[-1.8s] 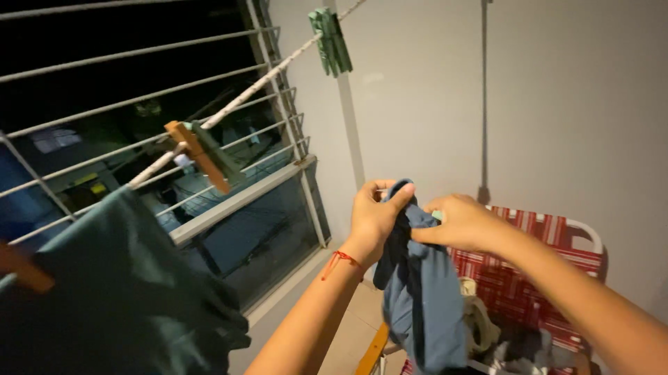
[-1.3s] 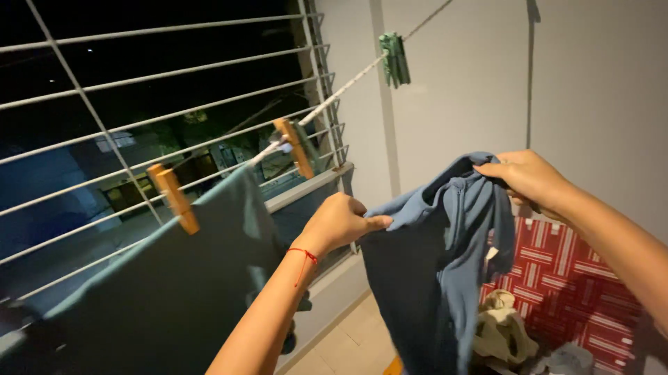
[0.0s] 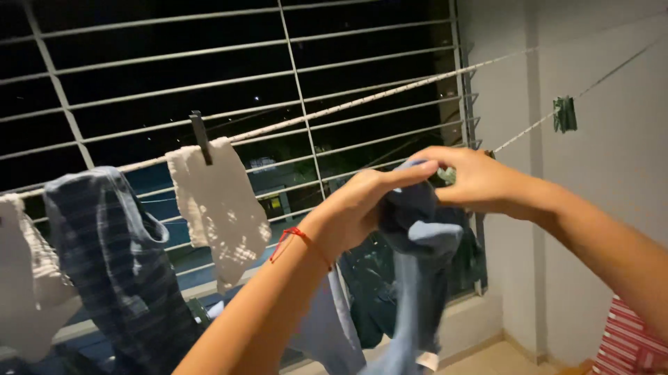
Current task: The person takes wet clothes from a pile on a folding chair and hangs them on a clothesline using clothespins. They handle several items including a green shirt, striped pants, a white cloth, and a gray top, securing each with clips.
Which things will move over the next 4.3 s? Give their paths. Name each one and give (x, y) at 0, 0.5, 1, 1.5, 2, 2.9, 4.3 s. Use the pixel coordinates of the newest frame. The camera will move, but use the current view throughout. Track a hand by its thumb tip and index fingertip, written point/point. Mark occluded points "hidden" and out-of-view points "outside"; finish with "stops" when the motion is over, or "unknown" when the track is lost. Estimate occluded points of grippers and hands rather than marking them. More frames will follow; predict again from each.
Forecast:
blue garment: (420, 255) (324, 219) (310, 161) (316, 193) (312, 202) (336, 231) (336, 231)
green clothespin: (447, 175) (398, 77) (372, 25) (347, 68) (282, 83) (300, 106) hidden
left hand: (430, 168)/(436, 177) (213, 118)/(219, 113) outside (249, 99)/(257, 100) (278, 119)/(246, 130) (328, 165)/(316, 119) outside
right hand: (425, 194)/(402, 170) (375, 53)/(384, 68) outside (312, 48)/(318, 60) (267, 47)/(263, 57) (365, 147)/(362, 132) outside

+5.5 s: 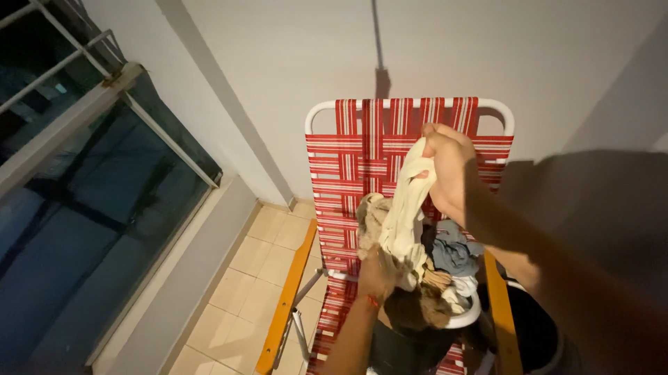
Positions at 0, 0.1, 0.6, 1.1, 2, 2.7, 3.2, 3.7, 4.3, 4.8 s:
cream ribbed garment: (405, 214) (404, 213) (411, 242) (413, 221) (341, 311) outside outside hidden hidden hidden
left hand: (395, 258)/(382, 254) (390, 254)/(377, 253) (395, 237)/(387, 228) (414, 193)/(405, 187) (80, 355)/(140, 318) unknown
right hand: (422, 153)/(421, 134) (420, 148)/(418, 126) (423, 238)/(424, 213) (412, 230)/(421, 221) (452, 262)/(426, 154) (480, 358)/(445, 356) unknown

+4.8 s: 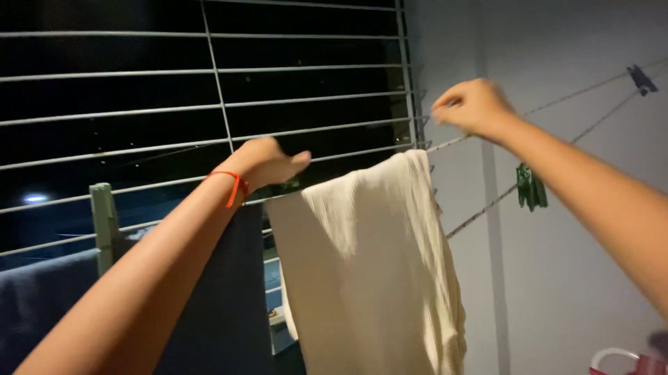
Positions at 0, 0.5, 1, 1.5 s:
cream ribbed garment: (371, 266) (369, 286) (372, 288) (370, 281)
left hand: (313, 157)/(284, 165) (346, 181)/(359, 182) (363, 184)/(359, 183) (342, 191)/(347, 189)
right hand: (436, 116)/(433, 109) (486, 201)/(521, 189) (519, 191)/(530, 182) (547, 165)/(543, 171)

